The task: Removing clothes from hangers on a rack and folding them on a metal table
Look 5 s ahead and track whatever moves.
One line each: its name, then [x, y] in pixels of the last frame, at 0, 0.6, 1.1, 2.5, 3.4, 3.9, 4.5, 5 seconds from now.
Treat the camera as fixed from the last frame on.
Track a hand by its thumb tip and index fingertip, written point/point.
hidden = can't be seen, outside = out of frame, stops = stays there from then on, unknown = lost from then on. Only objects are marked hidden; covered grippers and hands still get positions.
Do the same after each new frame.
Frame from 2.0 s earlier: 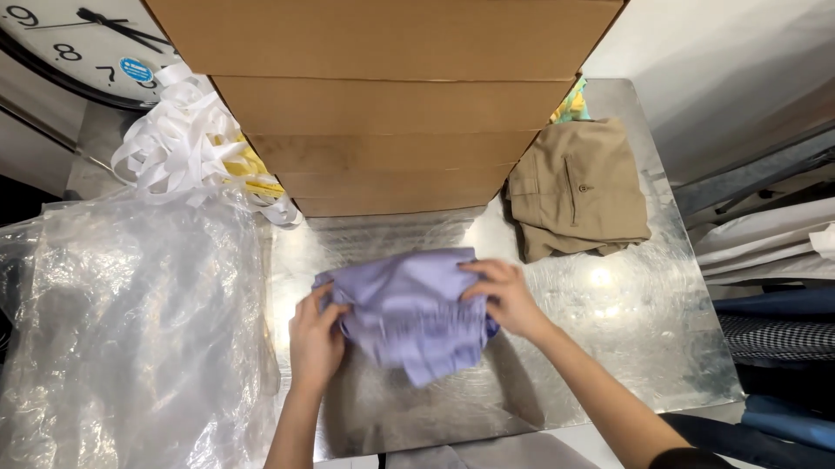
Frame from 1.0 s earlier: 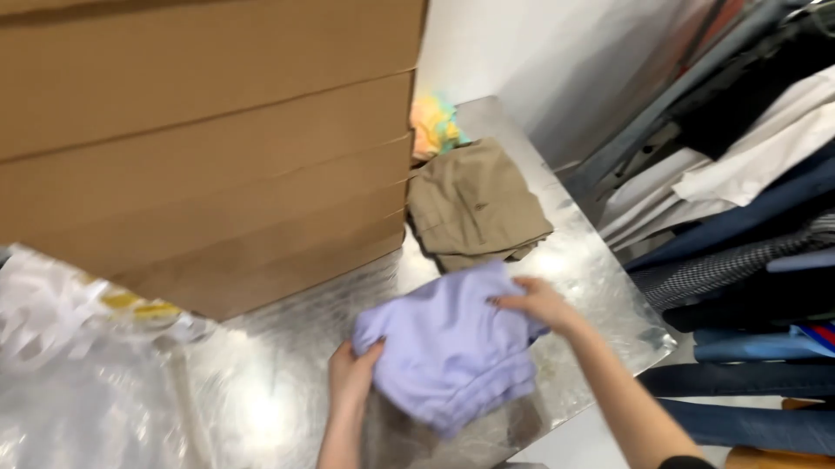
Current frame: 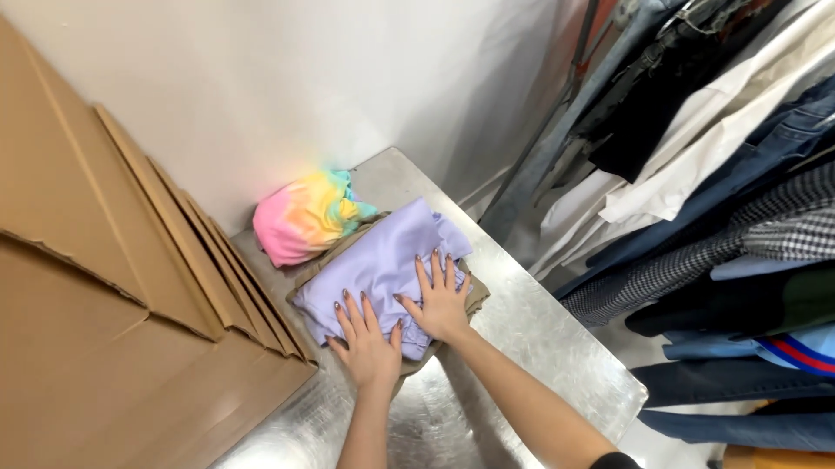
lavender shorts: [382, 274] [391, 283] [398, 302] stops
left hand: [398, 324]/[362, 297] [398, 412]/[364, 380] outside outside unknown
right hand: [399, 297]/[416, 258] [412, 334]/[426, 288] outside/[364, 415] unknown

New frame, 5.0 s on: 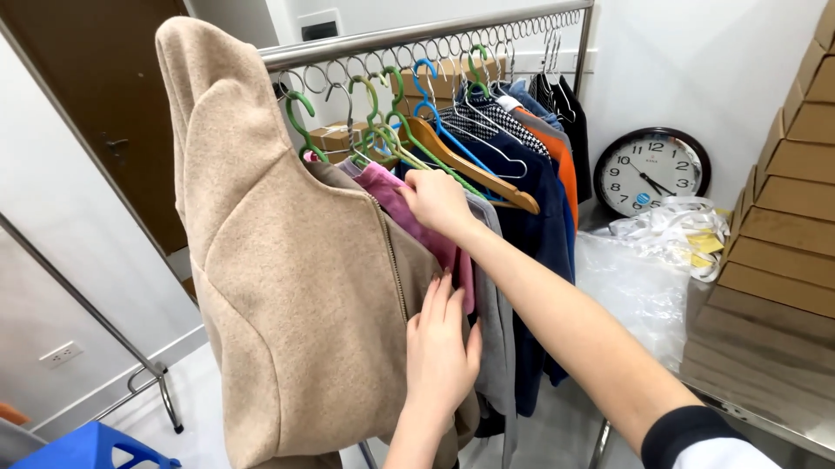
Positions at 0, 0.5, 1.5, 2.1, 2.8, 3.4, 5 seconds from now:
pink printed T-shirt: [415, 219] [447, 223] [713, 428] [654, 459] [675, 428] outside [518, 367]
silver wire hanger: [365, 150] [376, 142] [753, 342] [744, 403] [830, 380] [794, 278] [349, 157]
left hand: [473, 323]/[462, 291] [475, 315]/[467, 290] [610, 341]/[585, 350] [626, 397]/[628, 399] [630, 385]/[620, 394] [640, 410]/[618, 424] [522, 352]/[509, 370]
right hand: [399, 185]/[414, 197] [470, 196]/[485, 209] outside [740, 396]/[742, 422] outside/[830, 393] [803, 264]/[784, 293] [341, 154]/[357, 153]

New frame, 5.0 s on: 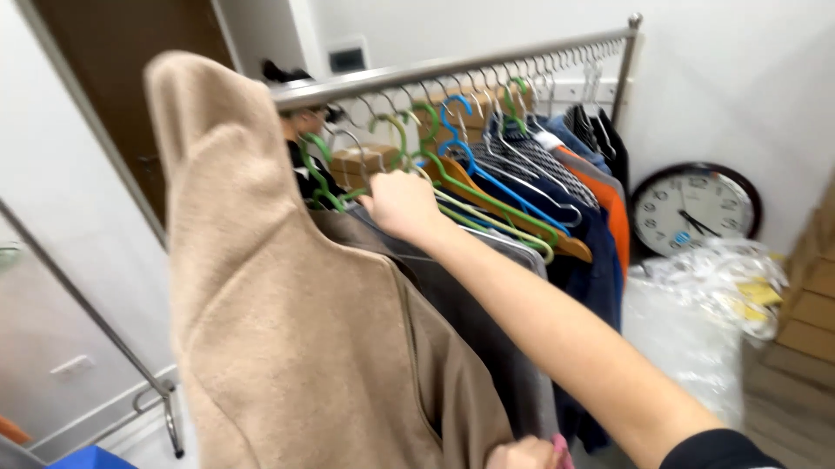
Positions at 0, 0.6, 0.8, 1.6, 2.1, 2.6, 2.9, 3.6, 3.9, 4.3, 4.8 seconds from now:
pink printed T-shirt: [561, 453] outside outside outside outside hidden hidden hidden outside outside outside
silver wire hanger: [372, 195] [456, 294] [456, 294] hidden hidden hidden hidden hidden hidden hidden hidden
left hand: [570, 441]/[552, 461] outside outside outside outside unknown
right hand: [363, 199]/[381, 195] outside outside outside outside unknown

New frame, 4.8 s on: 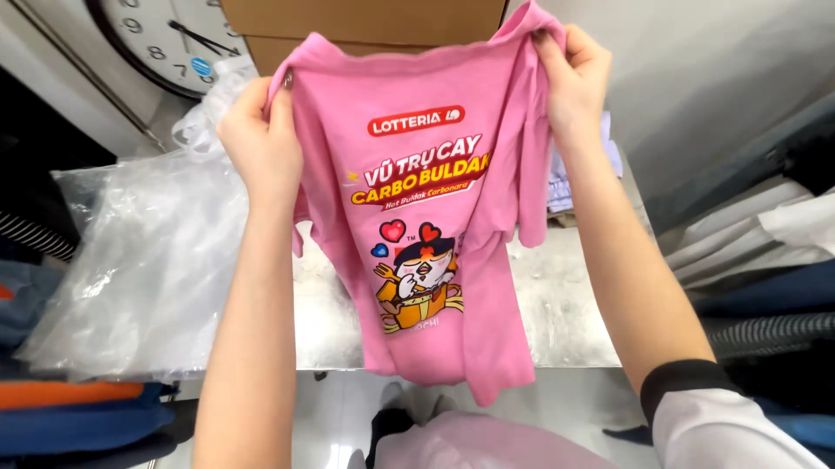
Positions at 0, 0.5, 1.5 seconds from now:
pink printed T-shirt: [420, 215] [391, 284] [412, 275]
left hand: [281, 87]/[294, 107] [348, 340]/[359, 333] [370, 240]/[374, 241]
right hand: [540, 32]/[541, 59] [483, 316]/[465, 307] [440, 236]/[445, 229]

